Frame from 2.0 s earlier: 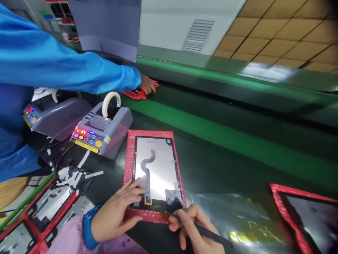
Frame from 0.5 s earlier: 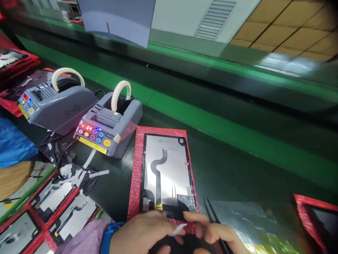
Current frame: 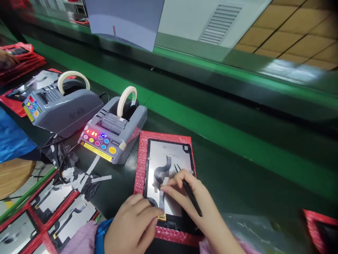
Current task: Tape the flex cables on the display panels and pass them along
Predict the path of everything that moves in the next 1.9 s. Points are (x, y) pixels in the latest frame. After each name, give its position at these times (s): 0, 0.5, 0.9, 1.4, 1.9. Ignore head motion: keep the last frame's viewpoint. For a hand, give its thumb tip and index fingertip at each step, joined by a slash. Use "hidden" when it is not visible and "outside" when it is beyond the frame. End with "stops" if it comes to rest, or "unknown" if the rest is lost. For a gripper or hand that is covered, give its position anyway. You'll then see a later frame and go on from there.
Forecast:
black tweezers: (189, 190) (177, 177) (239, 153) outside hidden
display panel on red bubble wrap: (170, 183) (170, 183) (175, 172) (228, 84) (231, 79)
white tape strip: (162, 193) (157, 179) (157, 169) hidden hidden
left hand: (152, 218)/(166, 218) (154, 199)/(158, 186) (161, 212)/(173, 182) (242, 110)/(236, 96) (309, 151)/(331, 146)
right hand: (164, 186)/(185, 192) (155, 169)/(170, 175) (217, 141)/(231, 147) outside outside

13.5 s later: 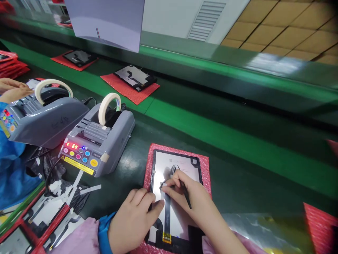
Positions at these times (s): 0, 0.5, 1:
black tweezers: (184, 188) (241, 213) outside
display panel on red bubble wrap: (176, 200) (177, 194) (201, 91)
white tape strip: (163, 192) (162, 185) hidden
left hand: (153, 210)/(163, 203) (162, 243)/(183, 215) (247, 128)/(244, 114)
right hand: (164, 187)/(180, 191) (212, 193)/(229, 206) outside

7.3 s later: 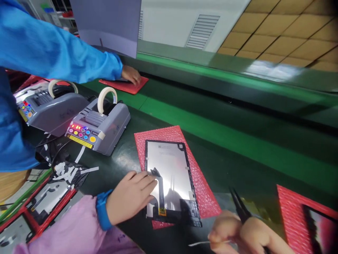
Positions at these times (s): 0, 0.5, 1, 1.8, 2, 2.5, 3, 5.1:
black tweezers: hidden (182, 178) (174, 169) (202, 169) (266, 236) outside outside outside
display panel on red bubble wrap: (170, 181) (170, 181) (170, 181) (168, 179) (189, 162) (233, 83) (198, 85) (198, 85)
display panel on red bubble wrap: hidden hidden hidden hidden outside outside outside (174, 178)
white tape strip: hidden (159, 181) (156, 175) (155, 173) hidden hidden hidden hidden
left hand: (155, 198)/(160, 187) (151, 178)/(158, 171) (148, 177)/(157, 173) (148, 209)/(159, 188) (168, 192)/(176, 163) (228, 124)/(235, 110) (304, 165)/(302, 138) unknown

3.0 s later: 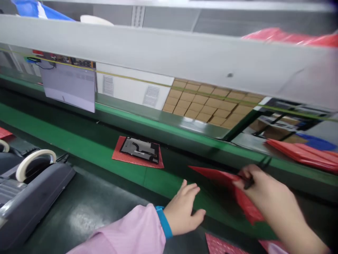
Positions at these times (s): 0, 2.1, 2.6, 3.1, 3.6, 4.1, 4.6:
black tweezers: (249, 182) outside outside outside outside outside hidden
display panel on red bubble wrap: (232, 189) outside stops
right hand: (232, 181)/(245, 179) outside outside outside outside outside unknown

